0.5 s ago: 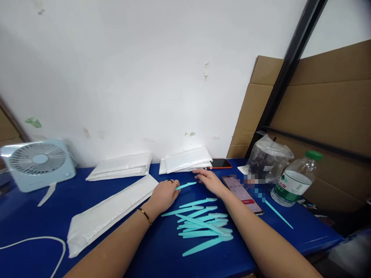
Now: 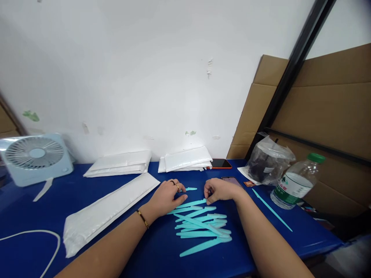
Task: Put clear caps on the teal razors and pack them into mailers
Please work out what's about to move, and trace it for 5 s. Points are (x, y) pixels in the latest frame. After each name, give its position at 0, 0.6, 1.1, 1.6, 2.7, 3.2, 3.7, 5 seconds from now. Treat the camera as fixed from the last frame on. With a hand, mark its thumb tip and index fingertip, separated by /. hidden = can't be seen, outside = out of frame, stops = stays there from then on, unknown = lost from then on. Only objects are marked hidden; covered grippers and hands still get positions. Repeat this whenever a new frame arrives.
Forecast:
teal razor: (190, 204) (185, 187) (183, 187) (185, 187) stops
teal razor: (183, 210) (183, 210) (178, 214) (193, 208) (181, 194) (186, 194) hidden hidden
teal razor: hidden hidden hidden (199, 219) (199, 219) (191, 207) (186, 194) hidden
left hand: (187, 196)/(186, 193) (177, 189)/(173, 194) (174, 191)/(177, 189) (179, 191)/(176, 195) (179, 195)/(178, 189) (185, 199)/(183, 199) (180, 193)/(176, 197) (178, 197)/(176, 192)
right hand: (210, 205)/(209, 200) (203, 191)/(204, 190) (197, 213)/(196, 207) (198, 192)/(199, 191) (215, 212)/(213, 203) (202, 215)/(203, 212) (201, 196)/(202, 196) (202, 196)/(203, 191)

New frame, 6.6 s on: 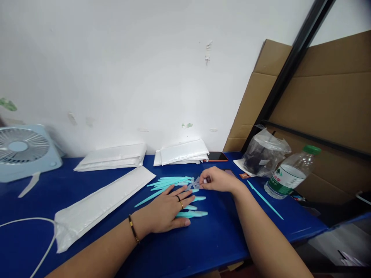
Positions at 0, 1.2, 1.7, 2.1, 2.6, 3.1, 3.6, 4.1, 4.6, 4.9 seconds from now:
teal razor: (188, 215) (183, 217) (183, 217) (187, 214) (184, 206) (185, 203) (183, 208) hidden hidden hidden
teal razor: hidden (175, 210) (182, 200) (180, 199) hidden hidden hidden hidden hidden hidden
left hand: (190, 219)/(197, 198) (174, 192)/(172, 193) (181, 200)/(176, 203) (185, 216)/(180, 207) (179, 198)/(174, 199) (184, 206)/(177, 208) (188, 213)/(186, 183) (181, 193)/(181, 181) (168, 186)/(167, 187) (169, 178)/(168, 181)
right hand: (202, 186)/(201, 186) (201, 187)/(201, 185) (194, 204)/(194, 201) (198, 189)/(197, 187) (198, 192)/(201, 192) (201, 207)/(201, 202) (201, 184)/(200, 184) (199, 177)/(194, 177) (199, 173)/(190, 165) (196, 169)/(190, 165)

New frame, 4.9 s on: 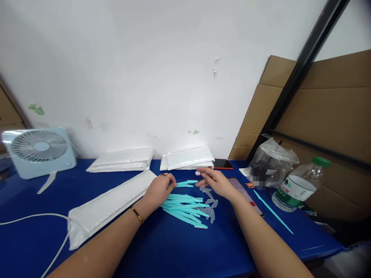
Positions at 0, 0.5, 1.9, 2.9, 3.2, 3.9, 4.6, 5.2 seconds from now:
teal razor: (185, 183) (184, 173) (185, 181) (182, 182) (183, 180) (183, 182) stops
right hand: (202, 175)/(196, 171) (202, 173)/(195, 170) (198, 180)/(192, 177) (195, 202)/(193, 201) (204, 184)/(201, 186) (213, 211)/(207, 203) (214, 219)/(210, 211) (197, 200)/(197, 199)

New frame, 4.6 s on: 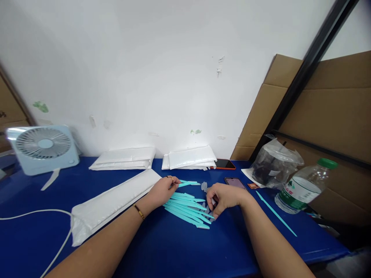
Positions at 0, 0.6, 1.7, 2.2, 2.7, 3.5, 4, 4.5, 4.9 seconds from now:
teal razor: (184, 184) (184, 183) (185, 184) (183, 183) (185, 176) (174, 182) (186, 184) (187, 179) (187, 180)
teal razor: hidden hidden (183, 196) (183, 191) (214, 156) (197, 165) (185, 191) stops
right hand: (216, 220)/(212, 211) (200, 200)/(199, 199) (199, 206)/(197, 207) (198, 189)/(194, 189) (215, 163)/(212, 164) (204, 172)/(201, 168) (199, 182)/(197, 181) (212, 195)/(208, 194) (205, 190)/(203, 190)

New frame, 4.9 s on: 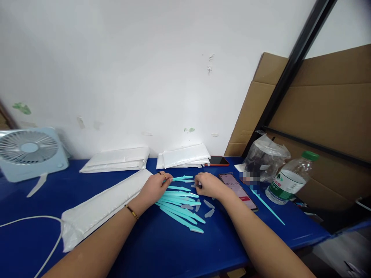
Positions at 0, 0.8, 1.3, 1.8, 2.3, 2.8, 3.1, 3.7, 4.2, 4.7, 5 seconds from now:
left hand: (172, 178)/(173, 181) (171, 179)/(173, 181) (170, 183)/(172, 181) (169, 186)/(167, 188) (170, 186)/(167, 188) (171, 186)/(169, 187) (168, 186)/(165, 188) stops
right hand: (200, 187)/(198, 187) (200, 185)/(197, 185) (203, 175)/(201, 177) (203, 186)/(201, 187) (196, 187)/(196, 188) (196, 181)/(195, 183) (194, 184)/(193, 185) (201, 184)/(200, 185) (200, 177)/(198, 179) (198, 186)/(198, 186) (195, 187)/(196, 187)

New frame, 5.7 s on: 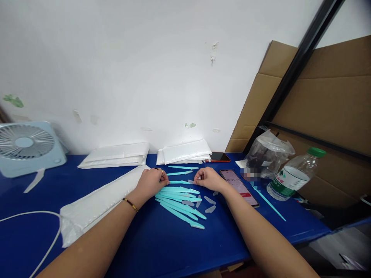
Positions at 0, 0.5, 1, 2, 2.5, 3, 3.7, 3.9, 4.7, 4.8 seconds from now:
teal razor: hidden (182, 189) (184, 184) (180, 171) (180, 170) hidden hidden hidden hidden hidden
teal razor: hidden hidden hidden hidden hidden (185, 196) (180, 180) stops
clear razor cap: hidden hidden hidden hidden hidden (202, 173) (197, 169) (197, 170) (192, 178) (190, 179)
left hand: (169, 181)/(165, 183) (171, 178)/(170, 177) (173, 186)/(170, 188) (173, 175)/(170, 178) (169, 174)/(169, 173) (179, 194)/(177, 194) (170, 177)/(171, 178) (173, 185)/(173, 182) (174, 181)/(171, 184) (175, 181)/(171, 184)
right hand: (196, 183)/(196, 183) (199, 173)/(198, 174) (198, 176)/(198, 177) (194, 175)/(193, 173) (196, 172)/(194, 169) (211, 176)/(210, 176) (201, 168)/(200, 167) (200, 169)/(200, 169) (194, 179)/(195, 178) (192, 180)/(193, 179)

